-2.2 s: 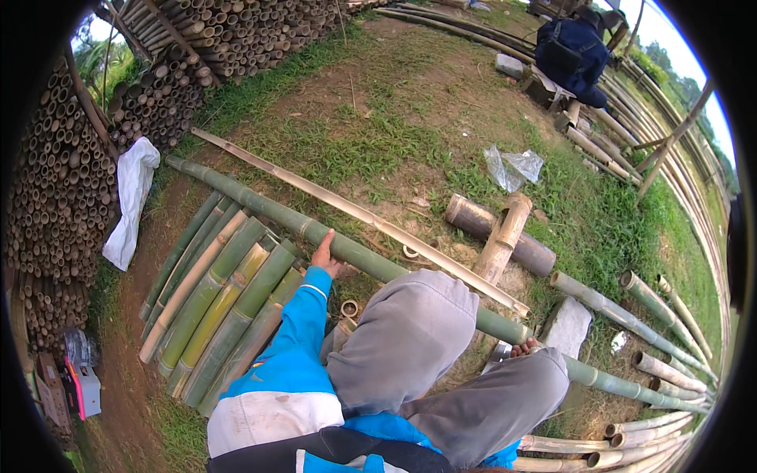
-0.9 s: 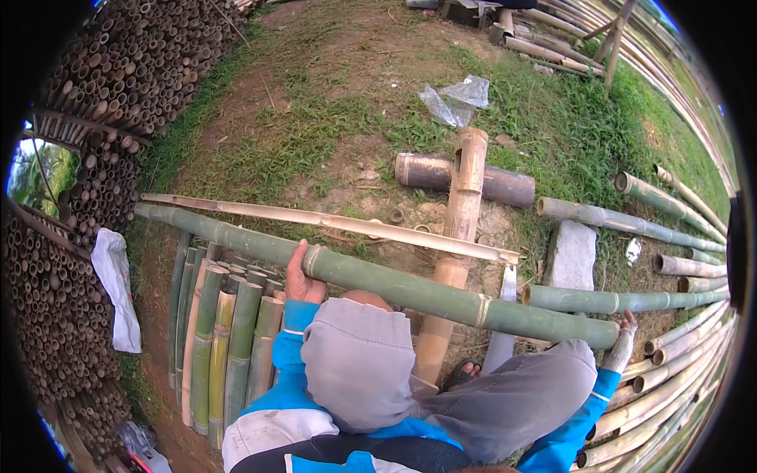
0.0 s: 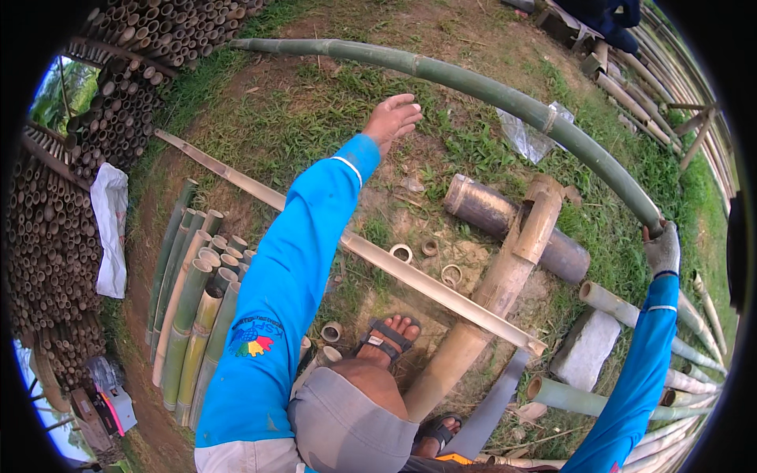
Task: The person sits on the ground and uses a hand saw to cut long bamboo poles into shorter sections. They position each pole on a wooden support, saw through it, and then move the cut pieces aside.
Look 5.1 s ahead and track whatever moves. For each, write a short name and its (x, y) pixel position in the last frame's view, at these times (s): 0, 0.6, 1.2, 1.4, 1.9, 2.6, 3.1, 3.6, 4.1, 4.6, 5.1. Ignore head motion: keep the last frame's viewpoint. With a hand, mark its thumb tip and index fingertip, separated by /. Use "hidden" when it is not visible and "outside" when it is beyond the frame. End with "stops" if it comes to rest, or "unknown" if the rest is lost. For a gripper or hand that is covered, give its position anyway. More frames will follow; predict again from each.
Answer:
cut green bamboo section: (473, 83) (449, 96) stops
long green bamboo pole: (662, 413) (662, 413) (662, 413) (662, 413) (662, 413) (662, 413) (662, 413) (662, 413) (662, 413) (637, 363) (561, 358)
pale split bamboo strip: (349, 240) (352, 246) (392, 290) (427, 309) (513, 353) (601, 414) (566, 429) (547, 443) (553, 432) (560, 415) (546, 263)
left hand: (422, 105)/(414, 97) (380, 274)/(392, 256) (368, 278)/(378, 263) (428, 317)/(438, 300) (420, 302)/(438, 284) (512, 372)/(544, 351) (548, 398)/(564, 370) (531, 396)/(545, 361) (536, 362)/(557, 327) (291, 212)/(315, 183) (282, 201)/(263, 175)
right hand: (664, 225)/(660, 221) (519, 342)/(518, 305) (592, 415)/(604, 399) (561, 410)/(575, 392) (575, 419)/(586, 400) (618, 449)/(626, 455) (603, 431)/(599, 429) (587, 441)/(585, 440) (587, 438)/(585, 438) (600, 432)/(603, 421) (619, 371)/(610, 361)

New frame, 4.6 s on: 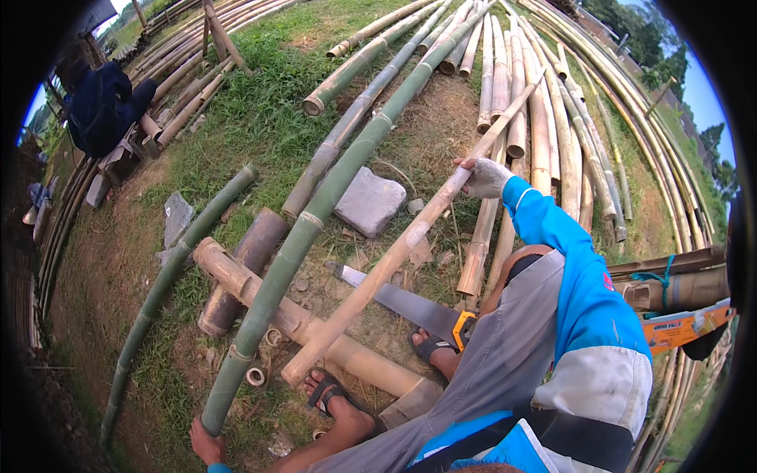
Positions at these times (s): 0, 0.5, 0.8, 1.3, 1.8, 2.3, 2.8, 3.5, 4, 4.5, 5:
long green bamboo pole: (361, 148) (282, 284) (302, 241) (302, 241) (302, 241) (302, 241) (302, 241) (291, 255) (289, 258) (283, 272) (305, 282)
pale split bamboo strip: (416, 231) (246, 253) (253, 287) (244, 317) (255, 312) (262, 306) (264, 303) (260, 317) (254, 332) (251, 350) (269, 364)
left hand: (219, 439)/(199, 417) (204, 444)/(185, 450) (237, 364)/(202, 355) (221, 397)/(199, 395) (228, 397)/(206, 399) (247, 373)/(219, 365) (267, 353)/(240, 330) (239, 409)/(213, 394) (233, 423)/(199, 407) (248, 400)/(222, 382) (236, 472)/(206, 466)
right hand: (461, 166)/(452, 163) (355, 178)/(347, 188) (309, 239)/(309, 248) (316, 168)/(308, 178) (334, 171)/(334, 178) (345, 168)/(355, 172) (355, 202)/(329, 179) (351, 211)/(323, 201) (356, 203)/(334, 191) (348, 220)/(325, 212) (345, 259)/(322, 249)

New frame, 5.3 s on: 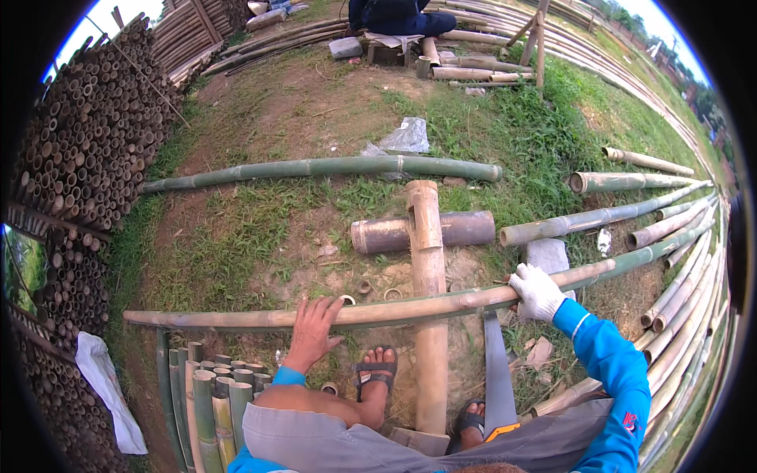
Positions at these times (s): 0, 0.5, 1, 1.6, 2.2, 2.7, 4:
long green bamboo pole: (503, 304) (482, 323) (544, 287) (569, 288) (531, 299) (536, 305) (561, 302)
pale split bamboo strip: (378, 312) (299, 318) (355, 319) (380, 313) (350, 301) (346, 300) (356, 296)
left hand: (334, 337)/(334, 299) (324, 335)/(320, 307) (242, 336)/(234, 311) (310, 329)/(313, 301) (284, 321)/(281, 298) (283, 321)/(278, 301) (371, 319)/(386, 281)
right hand: (517, 307)/(512, 285) (543, 304)/(536, 274) (457, 321)/(445, 303) (514, 312)/(510, 292) (530, 306)/(526, 278) (533, 298)/(526, 279) (491, 423)/(509, 413)

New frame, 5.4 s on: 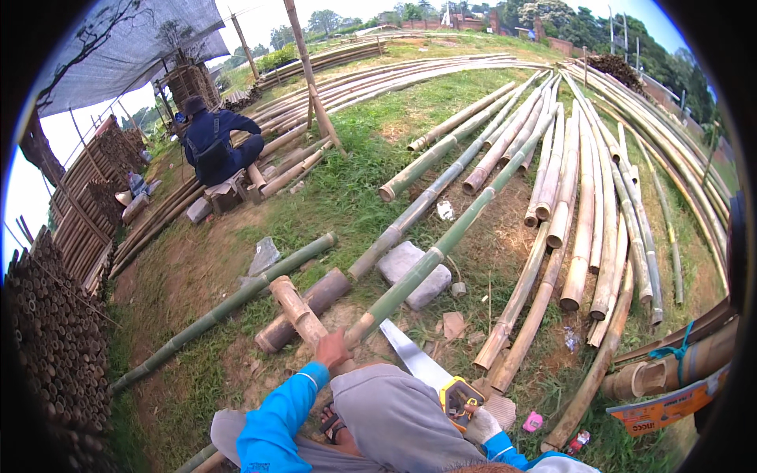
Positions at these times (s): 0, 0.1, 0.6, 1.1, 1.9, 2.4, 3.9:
long green bamboo pole: (408, 285) (402, 284) (399, 278) stops
pale split bamboo strip: (296, 396) (290, 397) (260, 399) (257, 403) (251, 410) (245, 404) (265, 392)
hand saw with yellow and black handle: (432, 374) (430, 374) (435, 364) (409, 331) (371, 322) (372, 317) (357, 323)
left hand: (354, 355)/(343, 333) (351, 354)/(340, 333) (348, 347)/(335, 323) (348, 345)/(341, 318) (360, 333)/(344, 315) (344, 329)/(332, 322) (356, 338)/(342, 317)
right hand: (466, 407)/(461, 401) (466, 405)/(463, 401) (482, 408)/(482, 398) (483, 410)/(491, 393) (444, 358)/(449, 334) (441, 357)/(446, 335) (413, 377)/(414, 360)

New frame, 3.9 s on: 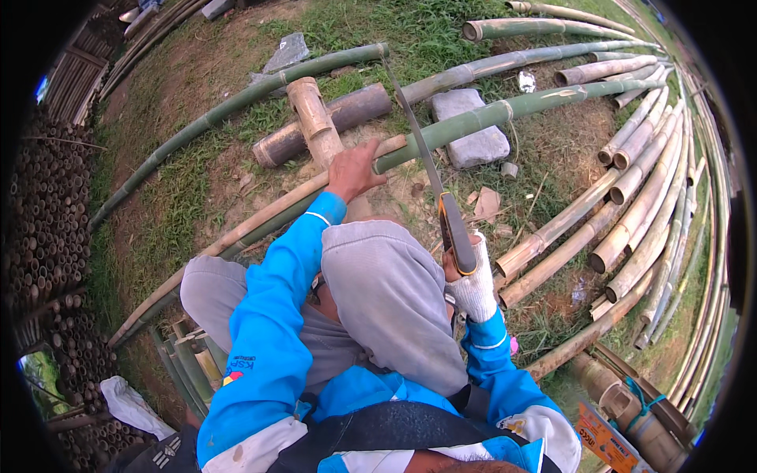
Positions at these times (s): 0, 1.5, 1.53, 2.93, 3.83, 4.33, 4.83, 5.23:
pale split bamboo strip: (254, 221) (254, 224) (253, 223) (244, 211) (244, 211) (240, 215) (213, 190) (217, 180)
hand saw with yellow and black handle: (438, 189) (462, 241) (461, 240) (425, 171) (430, 178) (457, 239) stops
left hand: (384, 177)/(376, 147) (384, 179)/(375, 151) (384, 178)/(375, 150) (393, 173)/(386, 139) (393, 172)/(385, 147) (378, 144)/(365, 125) (302, 123)/(294, 110) (383, 163)/(377, 139)
right hand: (444, 259)/(452, 239) (462, 288)/(466, 267) (463, 294)/(466, 273) (445, 222)/(452, 194) (449, 233)/(455, 203) (472, 302)/(483, 272) stops

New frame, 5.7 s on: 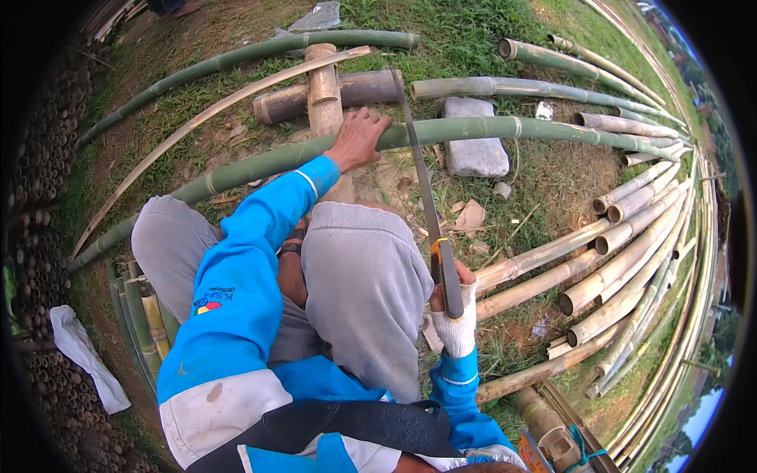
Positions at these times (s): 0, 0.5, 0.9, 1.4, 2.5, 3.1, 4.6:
hand saw with yellow and black handle: (433, 222) (431, 217) (437, 244) (429, 236) (418, 118) (418, 122) (415, 132)
right hand: (434, 286)/(455, 260) (431, 279)/(450, 251) (434, 301)/(454, 277) (423, 304)/(446, 273) (416, 175)/(432, 143) (415, 179)/(430, 147) (420, 190)/(433, 160)

